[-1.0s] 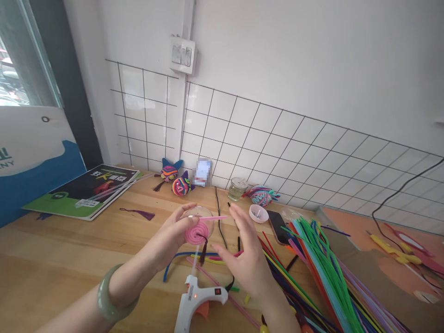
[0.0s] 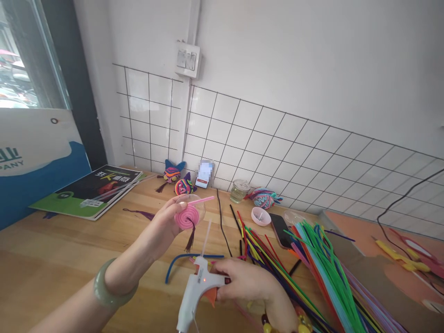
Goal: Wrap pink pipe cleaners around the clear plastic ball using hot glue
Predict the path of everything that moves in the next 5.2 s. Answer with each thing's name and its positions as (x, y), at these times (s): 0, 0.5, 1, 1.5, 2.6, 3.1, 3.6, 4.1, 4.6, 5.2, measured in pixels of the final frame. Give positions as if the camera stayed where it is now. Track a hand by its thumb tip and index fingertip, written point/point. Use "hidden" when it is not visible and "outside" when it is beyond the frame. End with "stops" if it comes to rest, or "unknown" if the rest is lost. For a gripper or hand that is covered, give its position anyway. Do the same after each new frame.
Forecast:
white hot glue gun: (198, 284) (224, 232) (244, 229) (241, 233) stops
left hand: (188, 201)/(194, 197) (182, 197)/(191, 194) (184, 197)/(187, 190) (186, 199)/(192, 192) (185, 200)/(194, 194) (186, 202)/(196, 196) stops
right hand: (214, 304)/(209, 292) (230, 239)/(227, 248) (238, 235)/(232, 245) (233, 239)/(230, 245) (232, 241)/(233, 249) (232, 242)/(232, 246) (233, 242)/(236, 250) (233, 240)/(233, 247) (233, 240)/(233, 248) (233, 240)/(230, 243)

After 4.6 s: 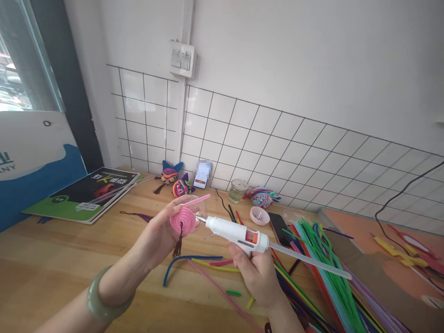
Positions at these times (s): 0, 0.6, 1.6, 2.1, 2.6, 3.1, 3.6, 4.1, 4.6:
clear plastic ball with pink pipe cleaner coil and tassel: (187, 215) (187, 215) (187, 215) (187, 214) (183, 211) (184, 211) (200, 235) stops
white hot glue gun: (238, 235) (237, 235) (238, 234) (239, 235) (246, 229) (196, 290) (201, 289) stops
left hand: (182, 204)/(195, 198) (182, 204)/(196, 198) (183, 204)/(197, 199) (181, 203)/(195, 197) (178, 201)/(191, 194) (180, 202)/(194, 197) (199, 221)/(203, 214) stops
right hand: (230, 241)/(230, 250) (230, 241)/(227, 245) (231, 243)/(233, 253) (230, 244)/(230, 248) (252, 236)/(234, 244) (195, 292)/(207, 296) (232, 235)/(227, 224) (228, 241)/(217, 242) (223, 244)/(212, 243)

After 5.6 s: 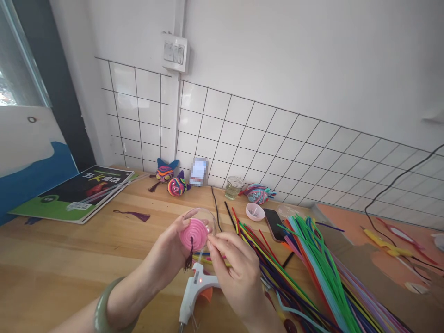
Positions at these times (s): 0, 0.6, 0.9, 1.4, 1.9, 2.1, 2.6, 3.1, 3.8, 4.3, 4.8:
clear plastic ball with pink pipe cleaner coil and tassel: (197, 229) (197, 229) (197, 228) (199, 224) (204, 225) (207, 225) (203, 230) (202, 232) (200, 236) (198, 238) (196, 240)
left hand: (194, 219)/(200, 213) (192, 218)/(196, 211) (191, 219)/(194, 211) (196, 220)/(195, 206) (201, 221)/(196, 206) (202, 222)/(202, 207) (198, 217)/(197, 206) (199, 223)/(199, 205) (200, 226)/(199, 205) (199, 227)/(199, 205) (201, 230)/(199, 207)
right hand: (214, 243)/(205, 240) (212, 246)/(203, 235) (211, 243)/(203, 233) (215, 237)/(211, 225) (204, 238)/(216, 221) (207, 236)/(216, 219) (205, 244)/(205, 226) (206, 246)/(204, 227) (206, 248)/(200, 231) (205, 250)/(203, 233) (204, 251)/(198, 233)

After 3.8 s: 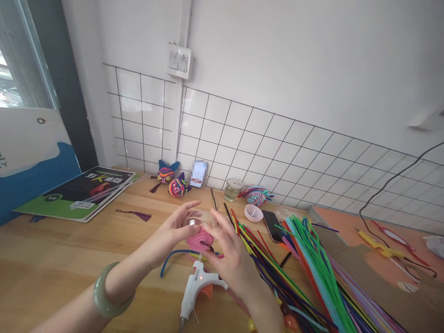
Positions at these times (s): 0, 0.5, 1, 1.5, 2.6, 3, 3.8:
right hand: (208, 244)/(201, 226) (206, 245)/(205, 228) (206, 246)/(200, 228) (204, 247)/(202, 226) (205, 247)/(201, 223) (204, 246)/(200, 224) (204, 249)/(211, 214)

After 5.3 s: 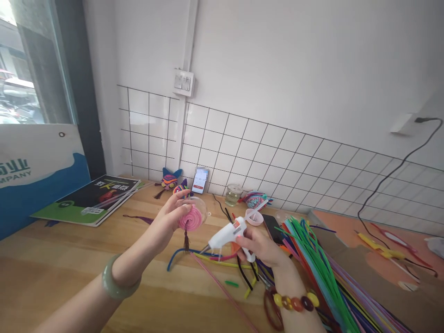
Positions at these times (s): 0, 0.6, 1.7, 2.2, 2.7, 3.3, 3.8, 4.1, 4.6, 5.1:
white hot glue gun: (228, 234) (238, 215) (235, 217) stops
right hand: (234, 237)/(230, 240) (240, 219)/(232, 226) (236, 222)/(232, 231) (236, 222)/(233, 234) stops

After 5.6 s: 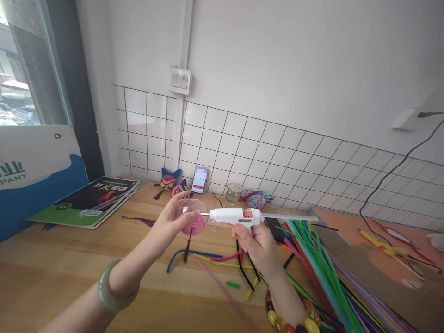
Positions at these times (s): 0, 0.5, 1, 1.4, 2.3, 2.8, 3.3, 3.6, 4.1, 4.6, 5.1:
clear plastic ball with pink pipe cleaner coil and tassel: (193, 217) (193, 217) (193, 218) (193, 218) (193, 219) (193, 218) (188, 212) (188, 212) (199, 221) (207, 229) (208, 231)
white hot glue gun: (235, 217) (236, 217) (235, 217) (236, 218) (236, 217) (238, 215) (234, 225) (204, 285) stops
left hand: (197, 208)/(192, 192) (197, 209)/(192, 193) (197, 209)/(192, 193) (198, 209)/(192, 194) (197, 209)/(192, 193) (197, 209)/(193, 193) (192, 203)/(187, 191) (191, 202)/(188, 192) (198, 211)/(197, 200) (208, 224)/(207, 207) (210, 231)/(209, 210)
right hand: (237, 224)/(236, 237) (237, 225)/(236, 236) (236, 224)/(236, 236) (236, 224)/(236, 237) (236, 223)/(238, 238) (239, 220)/(233, 232) (241, 225)/(233, 240) (207, 286)/(216, 288) (206, 244)/(213, 216) (212, 241)/(213, 212) (211, 241)/(214, 212)

